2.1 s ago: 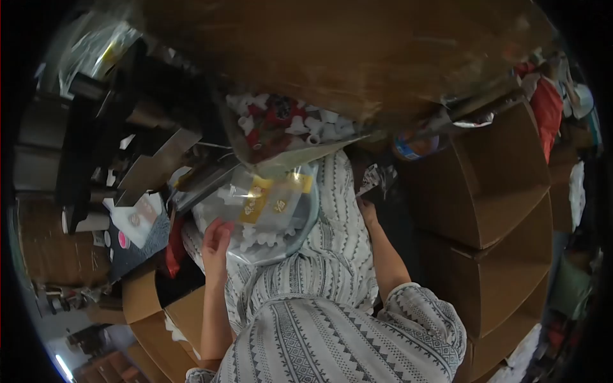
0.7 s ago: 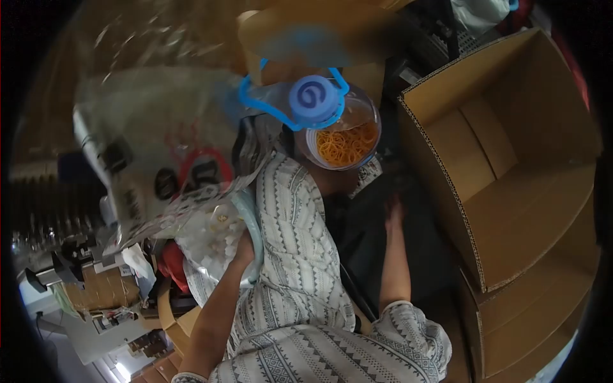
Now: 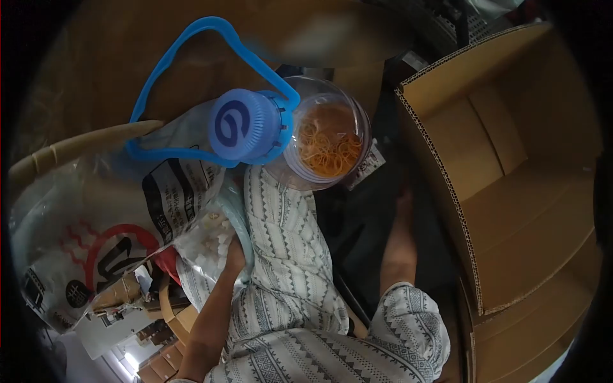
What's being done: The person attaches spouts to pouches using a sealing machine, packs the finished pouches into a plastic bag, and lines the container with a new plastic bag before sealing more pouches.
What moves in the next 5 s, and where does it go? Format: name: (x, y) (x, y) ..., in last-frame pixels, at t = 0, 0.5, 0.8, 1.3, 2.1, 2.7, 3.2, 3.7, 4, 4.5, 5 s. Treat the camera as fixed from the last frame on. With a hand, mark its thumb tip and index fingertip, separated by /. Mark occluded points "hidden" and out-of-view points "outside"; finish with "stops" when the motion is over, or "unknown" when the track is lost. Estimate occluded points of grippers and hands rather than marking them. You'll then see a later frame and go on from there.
clear spouted pouch with gold label: hidden hidden hidden hidden (345, 235) (217, 224) (240, 212) (236, 232) (190, 253) stops
stack of empty printed pouches: (129, 260) (129, 260) (129, 260) (129, 260) (129, 260) (129, 260) (129, 260) (129, 260) (119, 252) (128, 242) (121, 248)
left hand: (248, 243)/(245, 229) (232, 233)/(228, 226) (390, 260)/(425, 252) (455, 211)/(473, 199) (264, 283)/(265, 273) (228, 282)/(215, 271) (223, 286)/(216, 275) (192, 291)/(188, 284) (118, 260)/(113, 256) (132, 262)/(126, 264) (131, 257)/(131, 257)
right hand: (402, 181)/(398, 174) (419, 176)/(417, 173) (413, 186)/(411, 183) (391, 207)/(388, 205) (335, 248)/(336, 245) (235, 268)/(221, 245) (251, 246)/(241, 226) (238, 235)/(225, 215) (171, 294)/(169, 273) (142, 297)/(133, 280) (138, 254)/(127, 244)

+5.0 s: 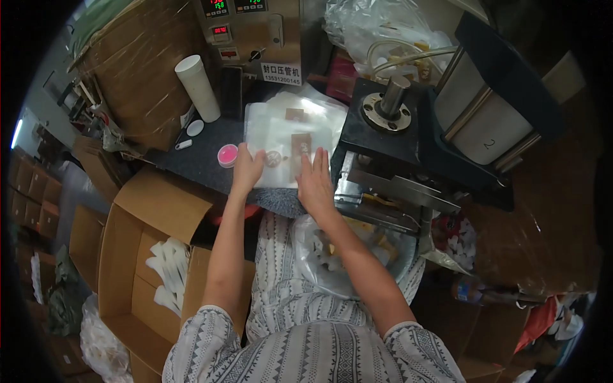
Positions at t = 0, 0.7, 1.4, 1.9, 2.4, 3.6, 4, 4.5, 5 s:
stack of empty printed pouches: (290, 141) (290, 146) (307, 164) stops
clear pouch with gold label: hidden hidden (283, 192) (321, 226) (367, 253) hidden hidden hidden hidden
clear pouch with gold label: hidden hidden hidden hidden hidden (361, 238) (375, 245) (376, 241) hidden
clear pouch with gold label: hidden hidden hidden hidden hidden hidden hidden (303, 216) (354, 239)
white plastic spout: hidden hidden hidden (434, 231) (386, 222) hidden hidden hidden hidden
white plastic spout: hidden hidden hidden hidden hidden hidden hidden (427, 233) (390, 241)
left hand: (262, 151)/(252, 146) (303, 159)/(294, 134) (292, 219)/(294, 191) (314, 235)/(315, 229) (360, 253)/(360, 251) (347, 251)/(348, 247) (368, 221)/(362, 226) (295, 226)/(299, 218) (338, 252)/(339, 247)
right hand: (299, 177)/(307, 155) (350, 253)/(353, 238) (441, 237)/(445, 231) (435, 239)/(439, 228) (405, 235)/(410, 220) (385, 241)/(385, 226) (437, 221)/(440, 209) (429, 242)/(431, 235) (394, 247)/(393, 244)

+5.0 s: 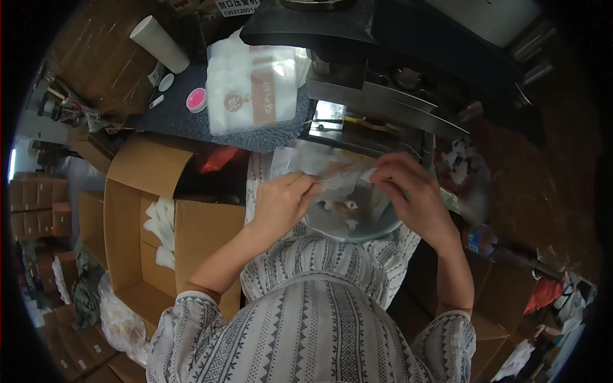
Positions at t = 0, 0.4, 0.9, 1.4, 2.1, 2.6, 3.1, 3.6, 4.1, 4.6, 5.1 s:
clear pouch with gold label: (321, 172) (356, 194) (357, 181) (357, 181) hidden hidden hidden hidden hidden hidden hidden
clear pouch with gold label: hidden hidden (251, 104) (296, 165) (360, 180) (363, 177) hidden hidden hidden hidden hidden
clear pouch with gold label: hidden hidden hidden hidden hidden (266, 155) (355, 188) (363, 172) (363, 172) hidden hidden
clear pouch with gold label: hidden hidden hidden hidden hidden hidden hidden (258, 113) (304, 164) (361, 176) (363, 172)
white plastic spout: (369, 174) (383, 157) (377, 145) (371, 133) hidden hidden hidden hidden hidden hidden hidden
white plastic spout: hidden hidden hidden hidden hidden (413, 165) (375, 134) hidden hidden hidden hidden
left hand: (315, 190)/(315, 183) (352, 194)/(347, 193) (284, 119)/(264, 94) (284, 172)/(285, 164) (344, 140)/(342, 141) (270, 164)/(270, 158) (356, 170)/(357, 170) (288, 154)/(280, 125) (298, 178)/(297, 172) (363, 149)/(360, 161) (274, 155)/(271, 126)
right hand: (381, 182)/(379, 178) (394, 171)/(396, 156) (448, 166)/(450, 153) (373, 176)/(373, 156) (459, 183)/(462, 175) (425, 173)/(421, 156) (408, 169)/(405, 145) (455, 170)/(457, 158) (377, 170)/(382, 159) (427, 174)/(434, 155) (456, 171)/(455, 154)

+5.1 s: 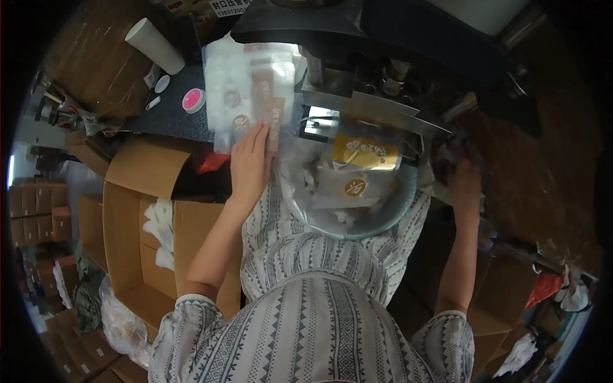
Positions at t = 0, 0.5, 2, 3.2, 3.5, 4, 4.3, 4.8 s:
clear pouch with gold label: (254, 121) (295, 157) hidden hidden hidden hidden hidden hidden
clear pouch with gold label: hidden hidden hidden (316, 170) (352, 176) (354, 171) (354, 171) hidden
clear pouch with gold label: hidden hidden hidden hidden hidden (252, 127) (292, 165) (354, 176)
white plastic spout: hidden hidden hidden (354, 171) (358, 160) (363, 140) (366, 128) hidden
left hand: (270, 153)/(266, 125) (286, 169)/(291, 160) (323, 186)/(323, 180) (320, 190)/(322, 183) (359, 140)/(361, 149) (256, 149)/(256, 143) (290, 180)/(294, 174) (351, 141)/(355, 147)
right hand: (453, 166)/(452, 149) (380, 169)/(384, 151) (358, 177)/(350, 157) (356, 180)/(351, 157) (421, 169)/(426, 146) (440, 169)/(441, 155) (353, 175)/(345, 156) (443, 159)/(447, 145)

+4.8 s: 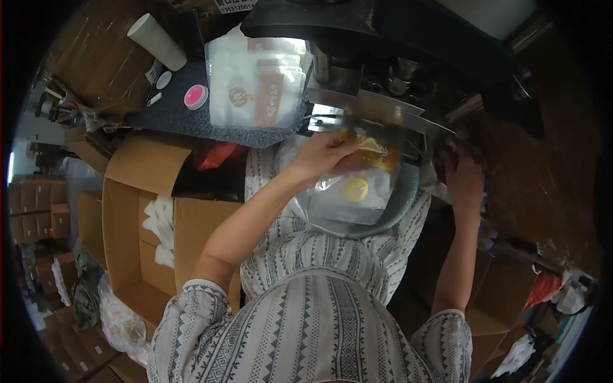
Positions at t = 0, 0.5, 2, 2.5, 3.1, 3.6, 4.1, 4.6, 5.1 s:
clear pouch with gold label: hidden (259, 125) (359, 167) hidden hidden hidden hidden hidden hidden
clear pouch with gold label: hidden hidden (265, 136) (353, 186) (356, 173) (356, 173) hidden hidden hidden
clear pouch with gold label: hidden hidden hidden hidden (257, 115) (267, 127) (320, 169) (357, 172) (357, 165)
white plastic spout: hidden hidden (408, 153) (374, 132) (369, 142) (366, 150) hidden hidden hidden
white plastic spout: hidden hidden hidden hidden hidden (452, 155) (360, 178) hidden hidden
left hand: (354, 139)/(357, 145) (257, 151)/(261, 138) (262, 154)/(260, 148) (349, 172)/(345, 176) (274, 150)/(274, 119) (261, 152)/(265, 142) (311, 186)/(314, 179) (351, 141)/(353, 153) (263, 153)/(266, 148)
right hand: (445, 159)/(449, 145) (454, 167)/(455, 155) (400, 161)/(409, 144) (385, 163)/(393, 135) (448, 145)/(451, 130) (453, 162)/(454, 151) (382, 187)/(367, 166) (437, 138)/(440, 129) (401, 169)/(404, 155)

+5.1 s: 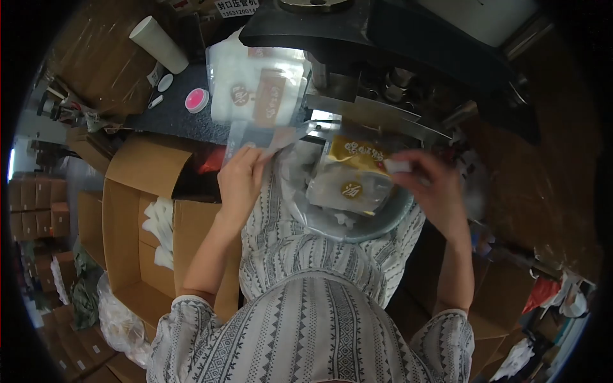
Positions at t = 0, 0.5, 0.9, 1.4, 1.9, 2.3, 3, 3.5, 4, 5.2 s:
clear pouch with gold label: (265, 141) (354, 189) (355, 176) (355, 176) hidden hidden hidden hidden hidden hidden
clear pouch with gold label: hidden hidden (257, 96) (283, 161) (357, 178) (354, 179) (354, 179) hidden hidden hidden
clear pouch with gold label: hidden hidden hidden hidden hidden hidden (252, 134) (327, 179) (359, 175) hidden
clear pouch with gold label: hidden hidden hidden hidden hidden hidden hidden hidden (249, 99) (350, 199)
white plastic spout: (397, 166) (374, 135) (372, 133) (369, 130) hidden hidden hidden hidden hidden hidden
white plastic spout: hidden hidden hidden (361, 168) hidden hidden (377, 168) hidden hidden hidden
white plastic spout: hidden hidden hidden hidden hidden hidden (458, 170) (364, 166) hidden hidden
left hand: (263, 157)/(265, 153) (350, 172)/(349, 177) (288, 128)/(271, 97) (274, 170)/(278, 162) (355, 150)/(355, 159) (275, 89)/(272, 76) (272, 155)/(270, 134) (325, 189)/(326, 182) (315, 121)/(311, 117) (346, 197)/(342, 195)
right hand: (398, 175)/(402, 161) (396, 158)/(400, 137) (451, 175)/(455, 163) (373, 181)/(371, 158) (412, 180)/(412, 155) (472, 202)/(478, 197) (453, 167)/(457, 161) (367, 174)/(375, 158) (432, 155)/(436, 146) (382, 172)/(381, 155)

